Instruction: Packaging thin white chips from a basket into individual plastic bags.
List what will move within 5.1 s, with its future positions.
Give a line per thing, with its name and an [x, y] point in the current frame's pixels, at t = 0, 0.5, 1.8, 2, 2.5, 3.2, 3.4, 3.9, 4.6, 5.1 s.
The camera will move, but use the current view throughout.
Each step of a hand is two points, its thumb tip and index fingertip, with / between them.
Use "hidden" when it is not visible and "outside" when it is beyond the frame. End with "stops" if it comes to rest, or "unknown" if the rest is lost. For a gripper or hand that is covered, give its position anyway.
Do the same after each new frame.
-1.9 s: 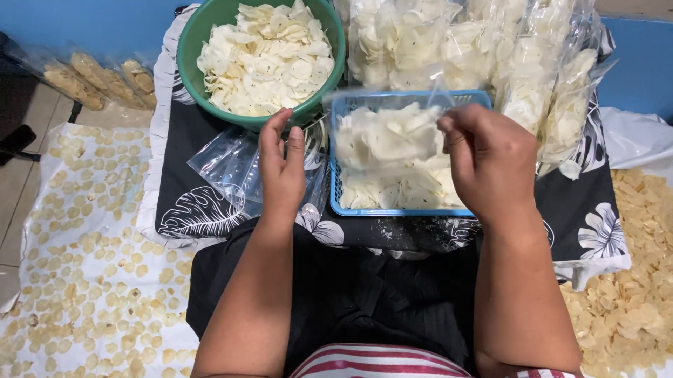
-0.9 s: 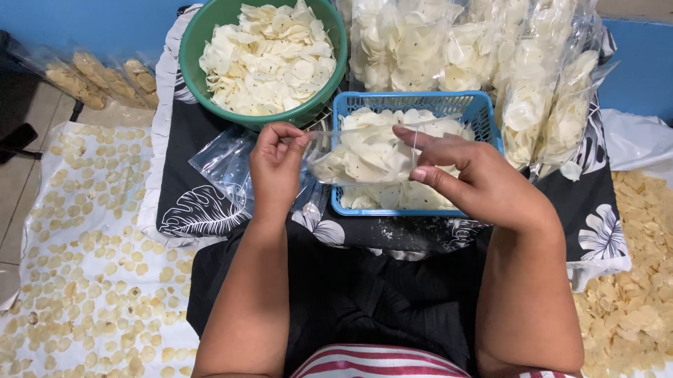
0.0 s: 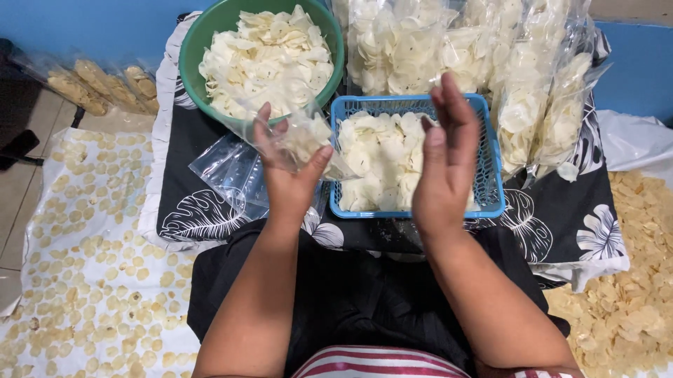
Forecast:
clear plastic bag of white chips: [298, 136] [308, 132] [287, 137] [299, 138] [348, 151] [315, 142] [310, 140] [314, 143] [336, 152] [346, 157]
thin white chip: hidden hidden hidden hidden hidden hidden hidden [392, 167] [356, 159] [356, 162]
left hand: [332, 144]/[263, 105] [346, 164]/[283, 109] [331, 156]/[269, 107] [324, 160]/[273, 109] [347, 184]/[325, 120] [337, 166]/[293, 110] [337, 161]/[283, 108] [339, 166]/[290, 112] [345, 181]/[311, 114] [350, 183]/[320, 115]
right hand: [435, 127]/[447, 81] [341, 170]/[344, 122] [405, 166]/[393, 163] [405, 164]/[393, 166] [413, 124]/[425, 116] [410, 138]/[406, 136] [414, 185]/[403, 183] [410, 159]/[408, 160] [380, 140]/[372, 146] [377, 155]/[375, 156]

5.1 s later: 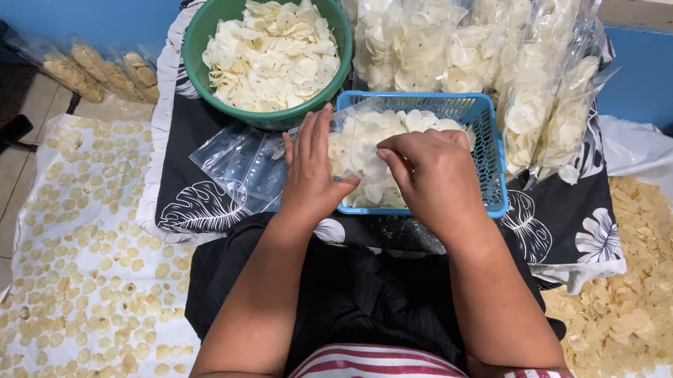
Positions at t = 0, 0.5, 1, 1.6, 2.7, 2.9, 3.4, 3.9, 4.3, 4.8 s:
clear plastic bag of white chips: [353, 151] [361, 151] [372, 163] [376, 184] [301, 137] [321, 138] [355, 144] [359, 150] [333, 137] [326, 135]
thin white chip: hidden hidden hidden hidden hidden hidden [433, 104] [376, 134] hidden hidden
left hand: [355, 178]/[329, 108] [374, 200]/[327, 109] [368, 195]/[351, 116] [365, 236]/[375, 146] [322, 151]/[261, 87] [340, 162]/[284, 90] [352, 171]/[323, 100] [357, 180]/[334, 107] [339, 160]/[291, 94] [336, 159]/[285, 93]
right hand: [388, 150]/[385, 151] [390, 164]/[391, 163] [404, 202]/[392, 173] [409, 210]/[413, 222] [429, 175]/[428, 169] [429, 172]/[427, 165] [449, 106]/[445, 105] [394, 139]/[387, 128] [432, 136]/[429, 133] [426, 154]/[419, 158]

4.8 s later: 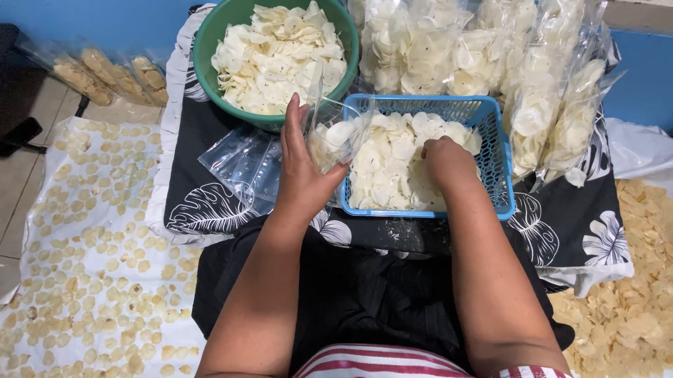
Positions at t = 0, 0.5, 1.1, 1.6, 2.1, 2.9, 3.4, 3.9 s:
clear plastic bag of white chips: [334, 136] [365, 151] [367, 158] [369, 148] [370, 162] [365, 170] stops
thin white chip: hidden [417, 104] [384, 152] hidden hidden hidden hidden hidden
left hand: [344, 161]/[295, 95] [361, 173]/[332, 106] [364, 185]/[358, 118] [360, 172]/[337, 110] [368, 182]/[360, 118] [349, 154]/[352, 152] [344, 149]/[348, 150] [341, 146]/[345, 148]
right hand: [432, 156]/[425, 160] [436, 107]/[429, 107] [406, 145]/[402, 156] [396, 154]/[394, 128] [388, 188]/[380, 170] [394, 196]/[391, 172] [398, 204]/[389, 170] [395, 190]/[397, 177]

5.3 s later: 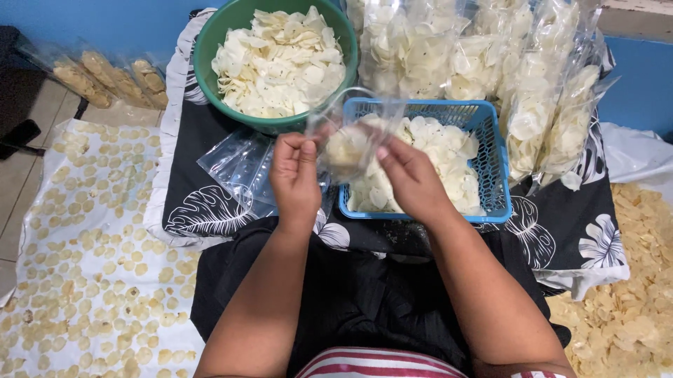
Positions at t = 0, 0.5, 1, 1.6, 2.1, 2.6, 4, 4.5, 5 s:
clear plastic bag of white chips: [349, 140] [347, 139] [314, 127] [336, 135] [371, 144] [342, 138] [338, 137] [336, 137] [351, 138]
left hand: [308, 142]/[313, 146] [306, 139]/[309, 144] [275, 128]/[280, 132] [296, 132]/[299, 133] [328, 143]/[333, 147] [301, 138]/[305, 141] [301, 135]/[305, 138] [293, 134]/[299, 134] [310, 134]/[316, 135]
right hand: [379, 154]/[367, 134] [393, 142]/[383, 137] [396, 173]/[384, 166] [433, 116]/[434, 110] [436, 114]/[435, 111] [420, 158]/[418, 156] [432, 167]/[424, 169] [419, 156]/[417, 152] [442, 119]/[458, 110]

